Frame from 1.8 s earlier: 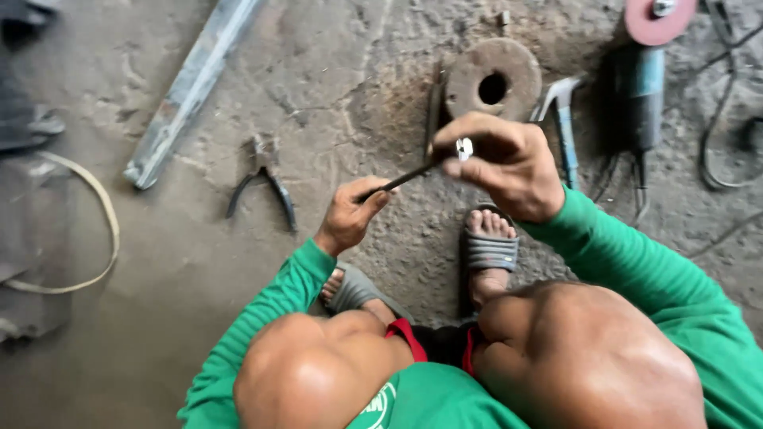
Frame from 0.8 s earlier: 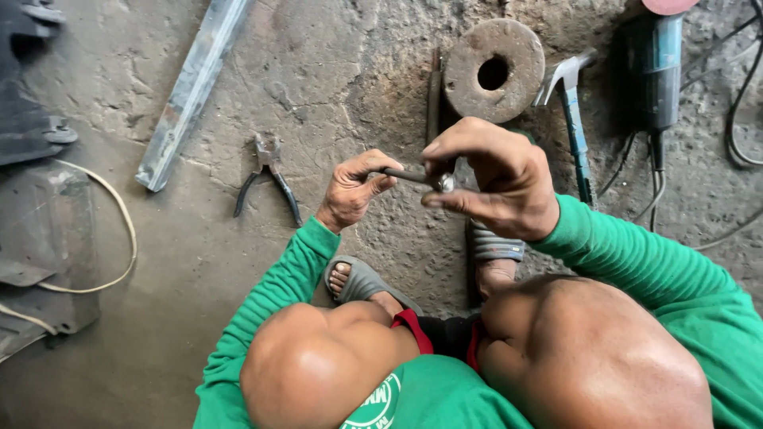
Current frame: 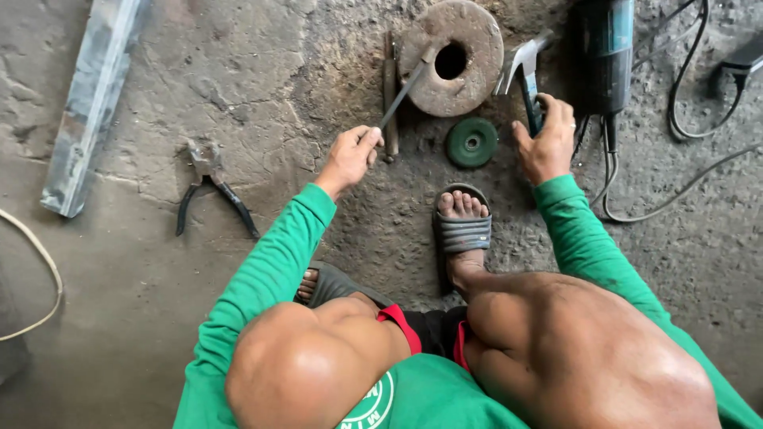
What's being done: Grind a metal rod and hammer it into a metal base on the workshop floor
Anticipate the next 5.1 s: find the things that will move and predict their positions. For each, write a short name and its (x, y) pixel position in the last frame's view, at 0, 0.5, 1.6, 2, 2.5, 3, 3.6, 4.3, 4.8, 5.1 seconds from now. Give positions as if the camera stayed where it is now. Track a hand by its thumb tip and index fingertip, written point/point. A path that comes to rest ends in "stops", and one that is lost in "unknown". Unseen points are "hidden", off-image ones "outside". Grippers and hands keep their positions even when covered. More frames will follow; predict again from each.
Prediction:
long thin metal rod: (384, 122) (387, 119) (386, 114) (384, 116) (387, 116) (384, 123) (369, 146) (357, 206) stops
blue-handled claw hammer: (532, 105) (547, 109) (480, 77) (483, 76) (475, 91) (467, 106) (541, 105) (535, 128) stops
small metal sleeve: (429, 55) (433, 51) hidden hidden hidden hidden (409, 69) (413, 236) (394, 249) (397, 246)
left hand: (377, 130)/(381, 147) (383, 129)/(382, 148) (382, 126)/(384, 147) (378, 125)/(383, 149) (380, 125)/(384, 148) (376, 128)/(379, 157) (363, 148)/(370, 172) (363, 204)/(362, 192) stops
right hand: (514, 127)/(539, 95) (540, 126)/(538, 117) (475, 94)/(478, 90) (477, 90)/(486, 92) (467, 104)/(476, 103) (459, 119)/(470, 116) (530, 122)/(548, 99) (393, 280)/(392, 241) (377, 279)/(376, 244) (391, 273)/(388, 241)

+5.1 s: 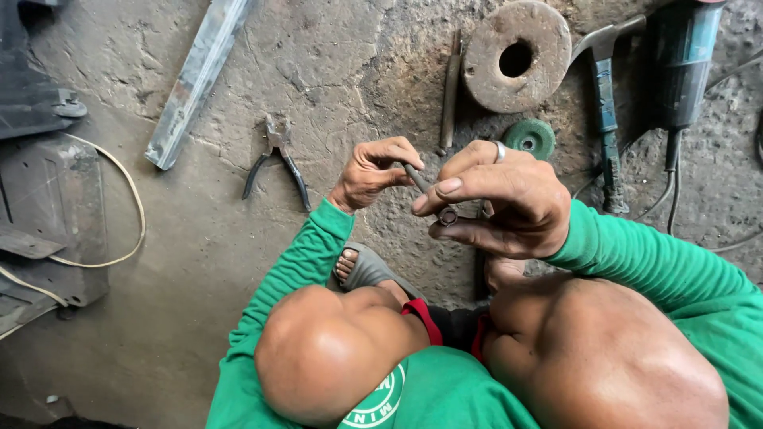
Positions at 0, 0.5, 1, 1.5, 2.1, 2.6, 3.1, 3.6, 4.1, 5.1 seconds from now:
long thin metal rod: (414, 175) (413, 170) (425, 148) (429, 115) (427, 112) (429, 112) (431, 110) (432, 110) (430, 110) (431, 178)
blue-handled claw hammer: (606, 113) (606, 113) (606, 113) (606, 113) (601, 103) (618, 101) (561, 91) (538, 109) (575, 106) (592, 118)
small metal sleeve: (446, 214) (447, 206) (494, 134) (499, 53) (488, 53) (490, 48) (490, 51) (490, 48) (491, 46) (484, 209)
left hand: (413, 179)/(417, 169) (413, 177)/(417, 165) (415, 160)/(420, 157) (411, 131)/(415, 133) (420, 124)/(419, 129) (424, 122)/(421, 129) (423, 120)/(423, 128) (424, 118)/(423, 127) (422, 121)/(422, 135) (429, 187)/(430, 175)
right hand: (439, 232)/(442, 189) (448, 217)/(447, 169) (481, 156)/(498, 91) (510, 100)/(524, 58) (582, 140)/(614, 111) (597, 130)/(591, 131) (554, 122)/(560, 120) (535, 137)/(546, 131) (563, 132)/(578, 120) (446, 222)/(465, 189)

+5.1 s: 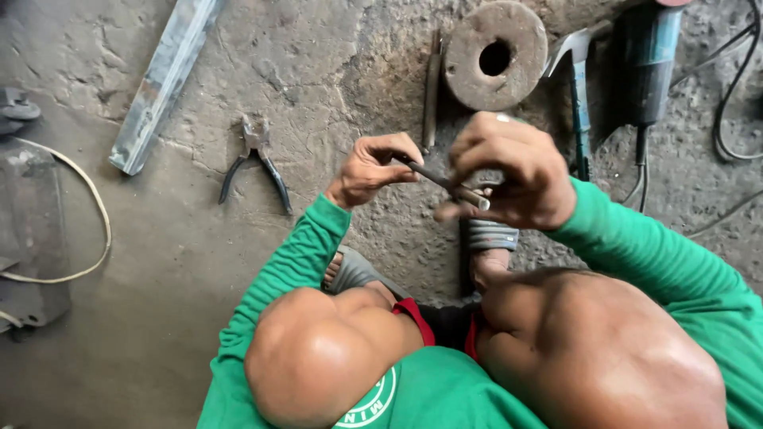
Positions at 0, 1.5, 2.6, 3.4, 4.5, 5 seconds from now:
long thin metal rod: (420, 169) (419, 160) (413, 114) (414, 112) (387, 153) (371, 154)
blue-handled claw hammer: (579, 105) (579, 105) (591, 98) (527, 83) (554, 109) (554, 109)
small metal sleeve: (475, 199) (475, 177) (467, 41) (466, 45) (466, 125) (399, 206)
left hand: (416, 178)/(416, 166) (410, 171)/(409, 159) (409, 123)/(408, 134) (407, 120)/(409, 133) (393, 156)/(398, 148) (380, 143)/(381, 125)
right hand: (439, 214)/(458, 179) (460, 199)/(466, 163) (579, 116)/(581, 109) (521, 104)/(528, 100) (444, 162)/(435, 123) (371, 228)/(384, 202)

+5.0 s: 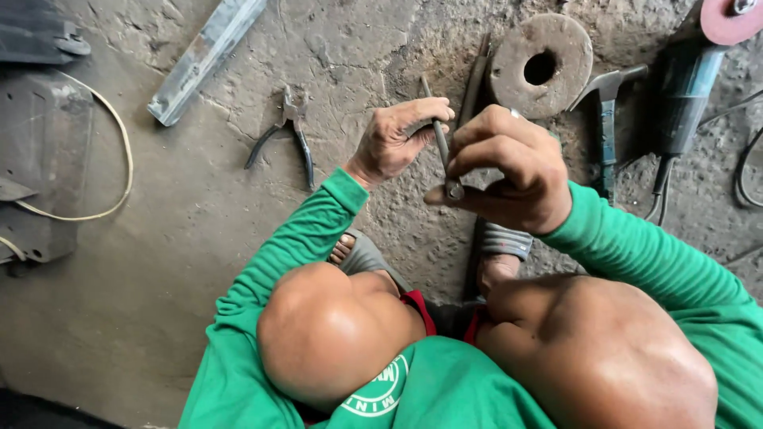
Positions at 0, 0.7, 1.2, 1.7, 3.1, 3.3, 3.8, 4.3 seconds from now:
long thin metal rod: (439, 135) (458, 132) (406, 91) (426, 99) (430, 111) (436, 108) (444, 101) (442, 105)
small metal sleeve: (453, 188) (488, 180) hidden hidden (443, 102) (449, 100) (463, 90) (464, 93)
left hand: (440, 132)/(447, 114) (461, 129)/(466, 120) (388, 121)/(392, 110) (407, 134)/(418, 126) (413, 129)/(415, 138) (410, 135)/(417, 137) (397, 130)/(401, 134) (399, 134)/(404, 132)
right hand: (430, 198)/(453, 171) (471, 171)/(468, 146) outside outside (470, 92)/(462, 76) (487, 81)/(480, 69) (506, 71)/(497, 59) (500, 78)/(491, 71)

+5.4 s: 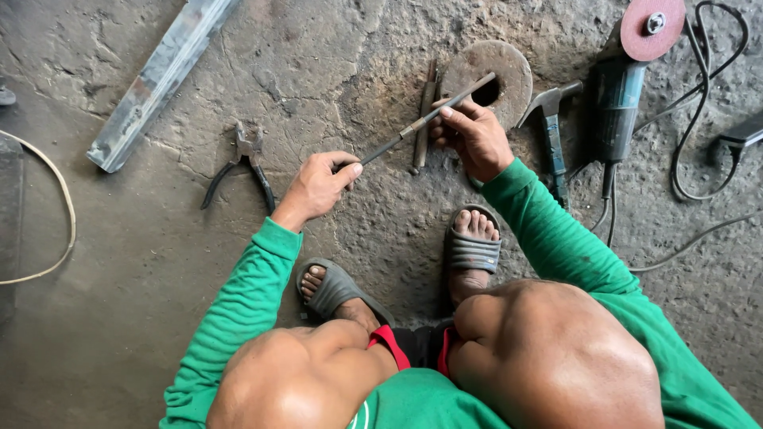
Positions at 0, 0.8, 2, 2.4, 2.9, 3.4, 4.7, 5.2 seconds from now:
long thin metal rod: (396, 139) (423, 127) (398, 141) (408, 141) (394, 133) (375, 123) (335, 83) (329, 74)
left hand: (355, 170)/(360, 169) (366, 171)/(371, 180) (348, 192)/(356, 201) (359, 187)/(363, 192) (340, 166)/(337, 153) (329, 164)/(329, 141) (349, 129)/(341, 126) (418, 145)/(407, 141)
right hand: (443, 110)/(438, 104) (468, 92)/(467, 84) (522, 79)/(527, 67) (450, 232)/(447, 220) (441, 237)/(441, 228) stops

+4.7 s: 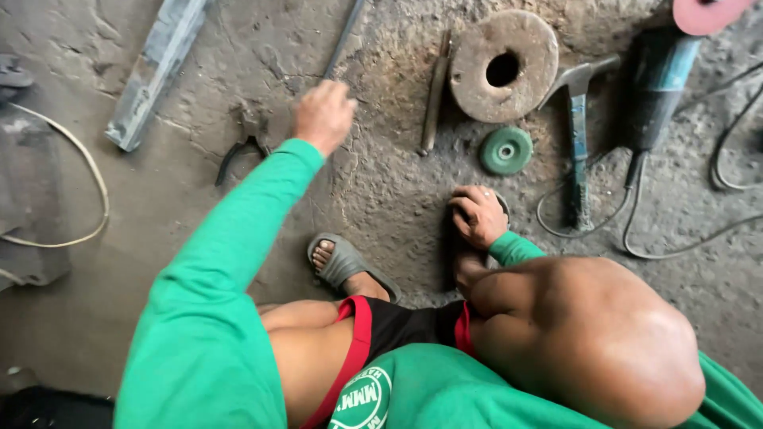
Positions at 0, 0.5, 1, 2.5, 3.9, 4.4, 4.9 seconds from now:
angle grinder with red disc: (668, 72) (668, 72) (668, 72) (668, 72) (718, 137) (668, 101) (651, 120)
short thick metal rod: (435, 93) (426, 78) (467, 49) (505, 54) (494, 17) outside outside
left hand: (352, 100)/(344, 98) (427, 115)/(416, 110) (443, 98)/(442, 79) (455, 74)/(461, 54) (478, 85)/(474, 38) (556, 176)/(560, 148) (569, 218)/(570, 200)
right hand: (453, 214)/(450, 203) (455, 210)/(453, 200) (452, 209)/(451, 199) (454, 208)/(452, 196) (690, 175)/(683, 150) (629, 135)/(639, 113) (652, 144)/(606, 109)

